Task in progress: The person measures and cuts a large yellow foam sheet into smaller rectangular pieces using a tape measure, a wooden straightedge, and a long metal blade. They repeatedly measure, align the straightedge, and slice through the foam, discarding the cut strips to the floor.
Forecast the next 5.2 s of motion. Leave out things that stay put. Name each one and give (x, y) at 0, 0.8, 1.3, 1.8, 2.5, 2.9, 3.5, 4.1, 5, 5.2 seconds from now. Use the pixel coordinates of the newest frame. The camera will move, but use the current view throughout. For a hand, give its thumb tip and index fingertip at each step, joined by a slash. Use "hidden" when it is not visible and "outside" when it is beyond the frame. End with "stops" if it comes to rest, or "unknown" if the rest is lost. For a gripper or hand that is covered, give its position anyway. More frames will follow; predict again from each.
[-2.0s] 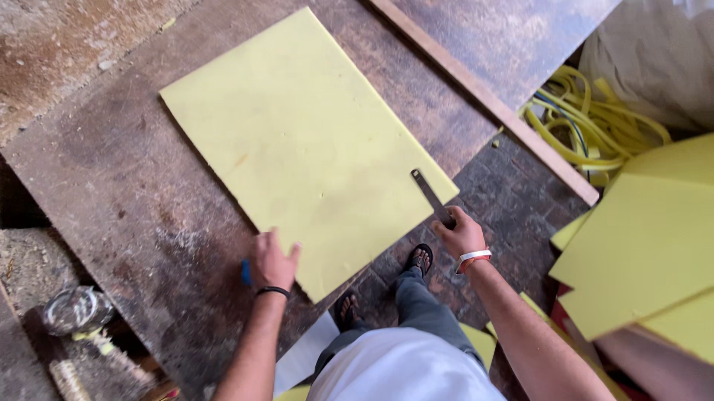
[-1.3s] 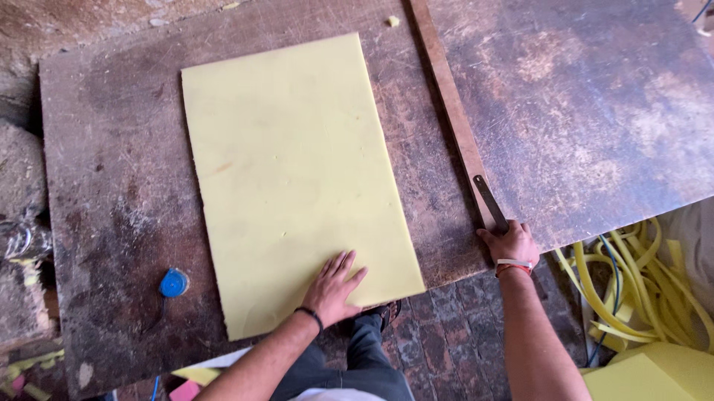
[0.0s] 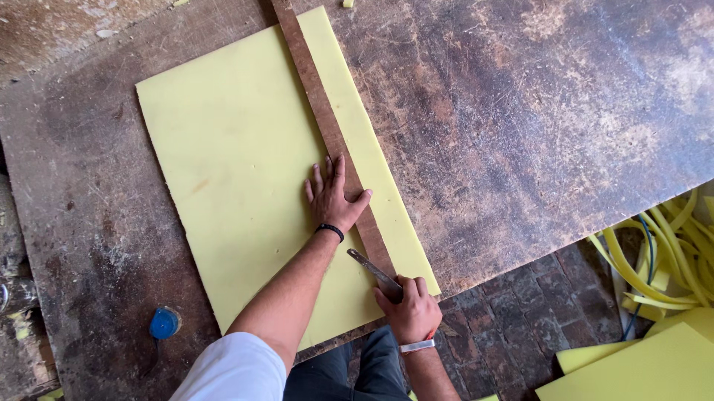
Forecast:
long wooden straightedge: (348, 178) (354, 205) (352, 202) (355, 202) (358, 193) (362, 191) (372, 203) (372, 203) (372, 196) (354, 200)
long metal blade: (377, 274) (385, 305) (389, 307) (396, 307) (372, 166) (358, 107) (307, 40) (402, 266) (423, 234) (400, 243)
left hand: (368, 195)/(339, 155) (367, 192)/(338, 153) (367, 192)/(337, 153) (366, 191)/(337, 154) (355, 192)/(330, 130) (356, 190)/(332, 134) (359, 196)/(332, 134) (360, 184)/(333, 120) (379, 187)/(333, 153) (356, 187)/(315, 153)
right hand: (377, 292)/(399, 281) (390, 327)/(408, 300) (391, 323)/(409, 296) (390, 322)/(408, 294) (388, 218)/(388, 203) (368, 156)/(370, 146) (314, 62)/(310, 42) (414, 300)/(409, 269) (419, 301)/(424, 301) (398, 307)/(403, 305)

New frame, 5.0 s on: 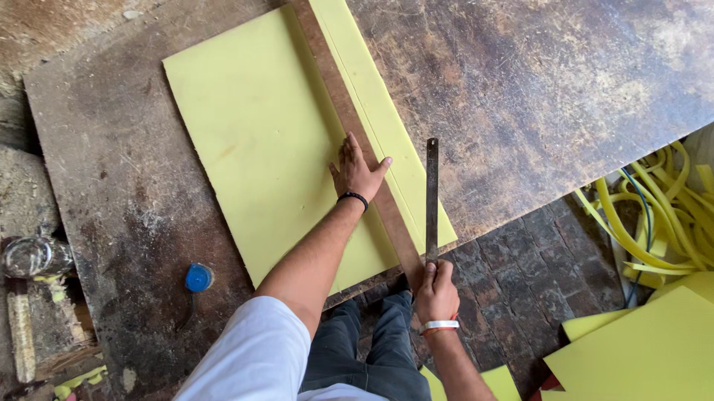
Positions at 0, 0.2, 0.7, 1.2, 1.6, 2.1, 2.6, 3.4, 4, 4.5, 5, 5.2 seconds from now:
long wooden straightedge: (377, 184) (360, 188) (357, 199) (352, 210) (350, 213) (357, 212) (358, 205) (358, 194) stops
long metal blade: (432, 203) (411, 212) (409, 222) (405, 223) (404, 223) (408, 226) (412, 211) (307, 48) (348, 153) (429, 338) (402, 219) (405, 219)
left hand: (389, 160)/(345, 129) (367, 162)/(329, 130) (363, 172)/(327, 142) (363, 176)/(327, 145) (361, 177)/(327, 147) (362, 178)/(327, 148) (353, 167)/(325, 137) (350, 176)/(326, 119) (348, 175)/(326, 118) (349, 170)/(324, 117) (376, 185)/(337, 142) (372, 188)/(332, 146)
right hand: (431, 264)/(435, 266) (411, 271)/(415, 270) (408, 275)/(411, 278) (406, 278)/(410, 280) (402, 280)/(406, 283) (402, 283)/(408, 281) (416, 266)/(415, 269) (321, 81)/(318, 53) (357, 180)/(352, 154) (445, 381)/(437, 341) (419, 274)/(423, 272) (414, 275)/(416, 278)

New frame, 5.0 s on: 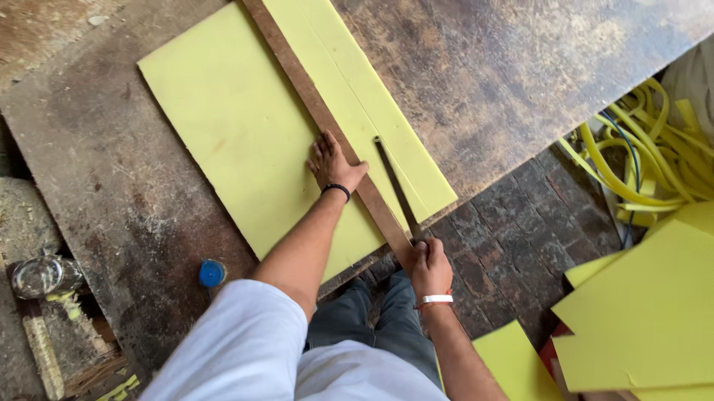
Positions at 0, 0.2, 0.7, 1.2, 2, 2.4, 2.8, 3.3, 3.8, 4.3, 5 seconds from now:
long wooden straightedge: (359, 178) (354, 176) (338, 193) (340, 200) (340, 208) (339, 204) (340, 205) (340, 205) (336, 184) (346, 187) (346, 187)
long metal blade: (398, 192) (401, 191) (387, 203) (390, 205) (390, 209) (390, 209) (390, 209) (388, 211) (336, 133) (264, 43) (330, 159)
left hand: (368, 162)/(323, 124) (365, 166)/(318, 129) (340, 179)/(299, 145) (342, 180)/(303, 145) (343, 180)/(303, 145) (342, 181)/(304, 146) (341, 181)/(302, 148) (342, 183)/(305, 150) (314, 154)/(281, 100) (316, 161)/(285, 109) (321, 156)/(289, 105)
right hand: (422, 243)/(426, 241) (417, 244)/(419, 247) (395, 262)/(397, 261) (397, 262)/(399, 263) (397, 263)/(397, 265) (398, 264)/(399, 266) (396, 265)/(398, 263) (397, 266)/(397, 264) (362, 190)/(366, 181) (285, 78)/(277, 52) (347, 187)/(335, 162)

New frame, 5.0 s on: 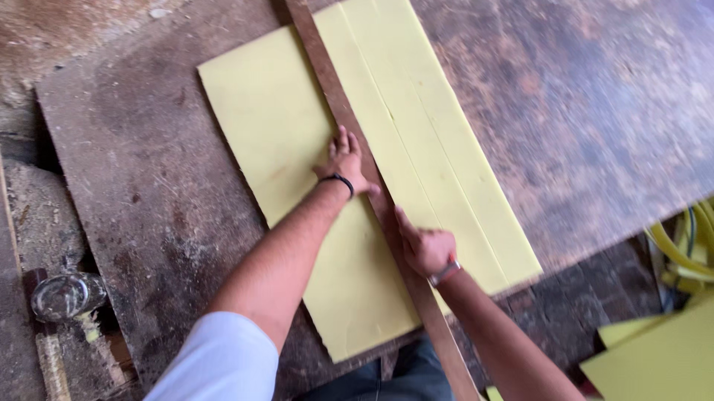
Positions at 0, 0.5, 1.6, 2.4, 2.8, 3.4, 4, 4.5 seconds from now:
long wooden straightedge: (383, 212) (383, 212) (375, 177) (356, 212) (358, 217) (356, 218) (360, 224) (358, 209)
long metal blade: (392, 200) (434, 295) (430, 246) (426, 269) (426, 267) (423, 270) (423, 268) (375, 187)
left hand: (378, 192)/(349, 131) (415, 282)/(390, 231) (382, 282)/(373, 263) (380, 234)/(348, 199) (382, 237)/(350, 203) (379, 236)/(347, 203) (377, 235)/(348, 203) (358, 220)/(329, 152)
right hand: (406, 233)/(397, 205) (440, 332)/(438, 300) (444, 299)/(442, 296) (426, 327)/(425, 326) (429, 329)/(427, 326) (427, 330)/(425, 327) (429, 329)/(427, 325) (391, 248)/(398, 226)

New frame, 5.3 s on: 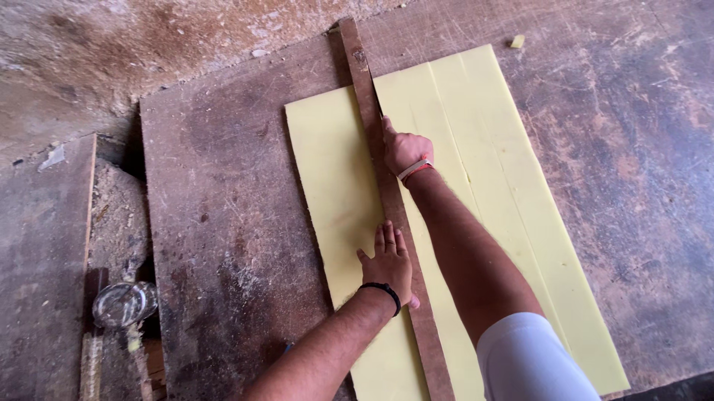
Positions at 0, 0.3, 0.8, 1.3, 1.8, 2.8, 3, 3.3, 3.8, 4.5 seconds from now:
long metal blade: (380, 111) (397, 174) outside (607, 385) (620, 285) stops
bunch of yellow foam strips: hidden hidden hidden hidden (526, 267) (502, 277) (507, 283) (479, 274) (461, 277) outside
left hand: (416, 310)/(394, 227) (411, 303)/(395, 234) (410, 284)/(395, 215) (425, 353)/(420, 311) (447, 323)/(451, 307) (466, 325)/(490, 325) (479, 326)/(532, 310) (450, 342)/(491, 332) (438, 338)/(467, 337) outside
right hand: (391, 142)/(386, 117) (404, 208)/(401, 178) outside outside (580, 372)/(615, 361) (499, 388)/(521, 383) (497, 393)/(532, 379) outside/(502, 385) (481, 395)/outside outside

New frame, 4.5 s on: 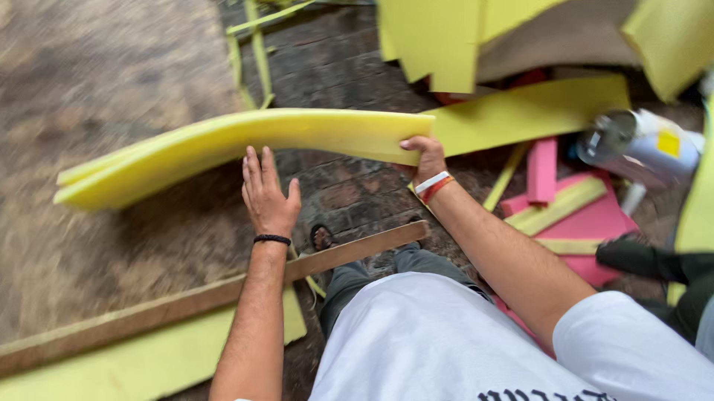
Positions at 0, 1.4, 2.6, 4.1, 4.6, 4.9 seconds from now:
yellow foam sheet: (145, 362) (145, 362) (145, 362) (147, 346) (135, 271) (136, 260)
long wooden straightedge: (167, 310) (167, 310) (167, 310) (114, 78) (71, 47) outside
long metal blade: (144, 125) (144, 125) (144, 125) (144, 125) (144, 125) (129, 133)
bunch of yellow foam strips: (245, 134) outside (646, 219) hidden hidden hidden
left hand: (296, 182)/(266, 147) (513, 226)/(524, 210) (380, 195)/(370, 182) (192, 273)/(171, 287) (175, 210)/(155, 222) (189, 196)/(170, 213)
right hand: (407, 143)/(404, 129) (704, 302)/(691, 297) (385, 188)/(382, 178) (245, 93)/(235, 67) (206, 99)/(188, 79) (200, 150)/(186, 130)

